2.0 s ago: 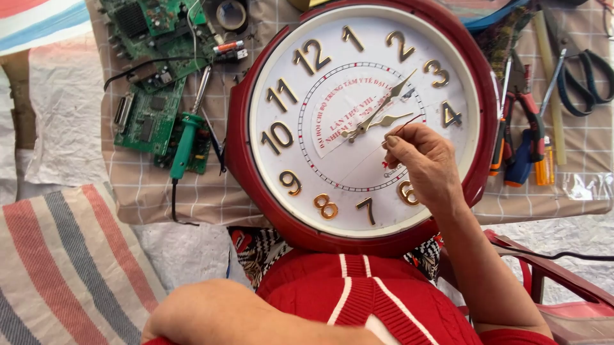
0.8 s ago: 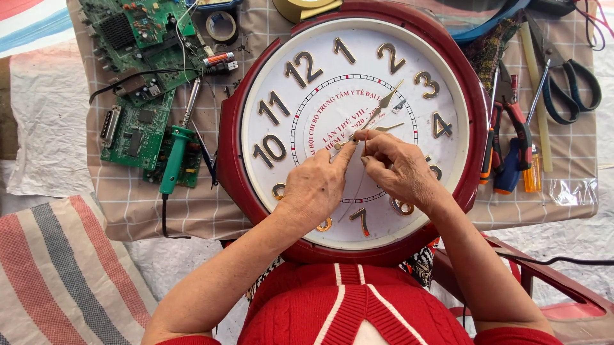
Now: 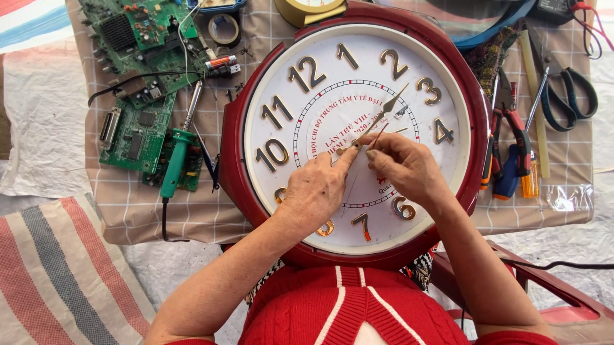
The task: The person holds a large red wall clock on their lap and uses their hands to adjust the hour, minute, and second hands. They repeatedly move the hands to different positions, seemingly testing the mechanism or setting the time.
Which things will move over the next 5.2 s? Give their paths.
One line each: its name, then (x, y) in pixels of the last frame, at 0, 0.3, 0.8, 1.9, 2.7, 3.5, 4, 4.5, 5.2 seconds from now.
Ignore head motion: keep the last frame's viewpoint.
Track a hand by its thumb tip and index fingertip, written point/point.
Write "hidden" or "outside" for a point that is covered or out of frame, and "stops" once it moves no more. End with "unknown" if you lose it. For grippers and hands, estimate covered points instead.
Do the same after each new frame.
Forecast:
thin red clock second hand: (365, 157) (361, 152) (359, 152) (355, 166) (358, 162) (371, 156) (373, 145) stops
right hand: (371, 155)/(366, 156) (368, 145)/(367, 146) (368, 143)/(369, 147) (359, 144)/(364, 149) (360, 143)/(359, 137) (359, 148)/(355, 143) stops

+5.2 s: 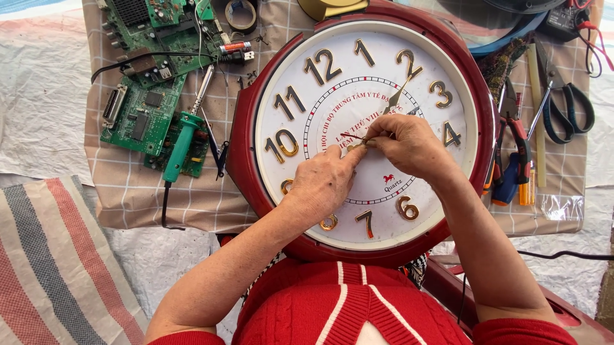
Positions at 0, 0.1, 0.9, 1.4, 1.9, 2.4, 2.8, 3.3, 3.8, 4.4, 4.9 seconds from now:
thin red clock second hand: (385, 145) (385, 144) (384, 145) (384, 150) (370, 162) (373, 161) (384, 153) stops
right hand: (372, 142)/(365, 138) (373, 139)/(365, 135) (374, 136)/(366, 139) (376, 138)/(373, 143) (373, 141)/(374, 149) (374, 141)/(372, 138) (375, 144)/(374, 140) (374, 146)/(369, 144) stops

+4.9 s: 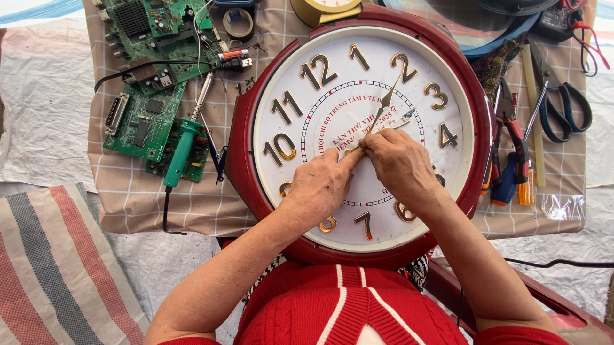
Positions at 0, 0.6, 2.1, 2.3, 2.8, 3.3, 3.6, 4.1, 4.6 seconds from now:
thin red clock second hand: (378, 153) (360, 159) (376, 155) (376, 155) (376, 155) (378, 150) (381, 146) (373, 152) (373, 166)
left hand: (345, 174)/(360, 148) (346, 174)/(359, 147) (347, 173)/(359, 143) (347, 172)/(359, 142) (342, 176)/(358, 145) (340, 175)/(355, 146) (346, 157)/(351, 144) (350, 150)/(345, 149) (354, 154)/(349, 148)

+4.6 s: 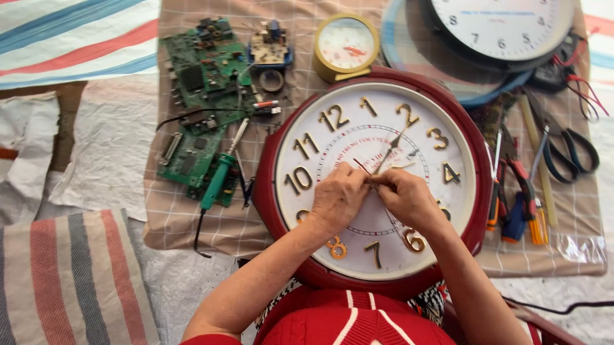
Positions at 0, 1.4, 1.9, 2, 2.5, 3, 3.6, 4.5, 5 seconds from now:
thin red clock second hand: (383, 198) (379, 196) (374, 198) (369, 195) stops
left hand: (365, 187)/(361, 182) (371, 179)/(368, 177) (372, 181)/(364, 179) (373, 180)/(364, 179) (370, 179)/(365, 177) (372, 181)/(368, 180) (372, 181)/(369, 181) (372, 179)/(369, 179) (361, 207)/(352, 206)
right hand: (379, 187)/(372, 183) (386, 185)/(373, 177) (386, 184)/(373, 175) (386, 183)/(373, 173) (385, 187)/(375, 173) (387, 184)/(377, 171) (390, 183)/(381, 169) stops

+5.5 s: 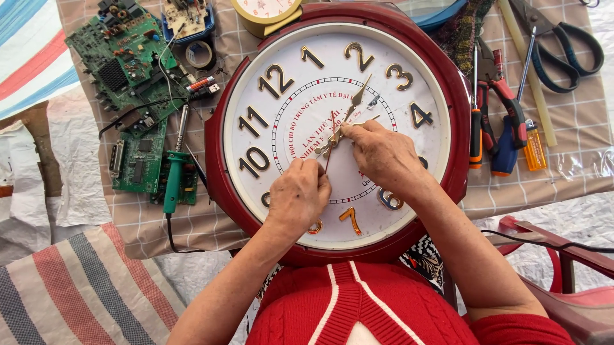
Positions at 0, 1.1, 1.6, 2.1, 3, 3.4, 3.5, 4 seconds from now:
left hand: (321, 178)/(317, 179) (312, 153)/(314, 150) (322, 145)/(320, 141) (322, 140)/(321, 139) (325, 139)/(320, 138) (323, 136)/(320, 136) stops
right hand: (359, 143)/(342, 130) (359, 142)/(342, 132) (359, 142)/(342, 131) (349, 136)/(344, 135) (349, 138)/(347, 139) (346, 139)/(342, 136) (346, 142)/(342, 136) (342, 144)/(336, 138)

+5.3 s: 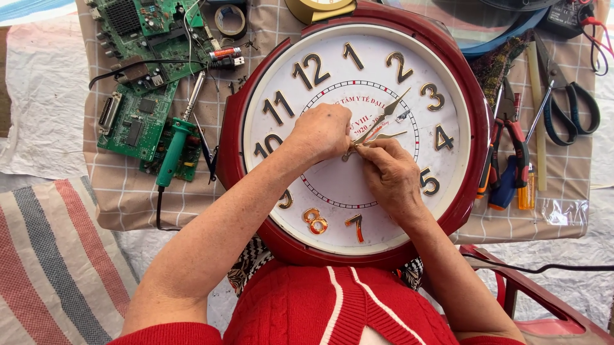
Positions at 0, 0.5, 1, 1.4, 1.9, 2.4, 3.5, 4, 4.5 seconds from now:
thin red clock second hand: (336, 155) (335, 157) (335, 155) (335, 153) (333, 157) (334, 157) (362, 116) (347, 119) (357, 119)
left hand: (346, 131)/(343, 135) (345, 132)/(342, 137) (346, 132)/(342, 137) (345, 132)/(341, 134) (338, 192)/(348, 154) (340, 190)/(348, 152) (346, 191)/(347, 153) (344, 192)/(347, 152) (341, 187)/(347, 152)
right hand: (367, 157)/(359, 151) (369, 155)/(361, 147) (359, 149)/(356, 145) (359, 149)/(360, 145) (359, 148)/(358, 148) (362, 153)/(359, 153) (360, 142)/(363, 151) (357, 147)/(352, 149) (364, 148)/(359, 150)

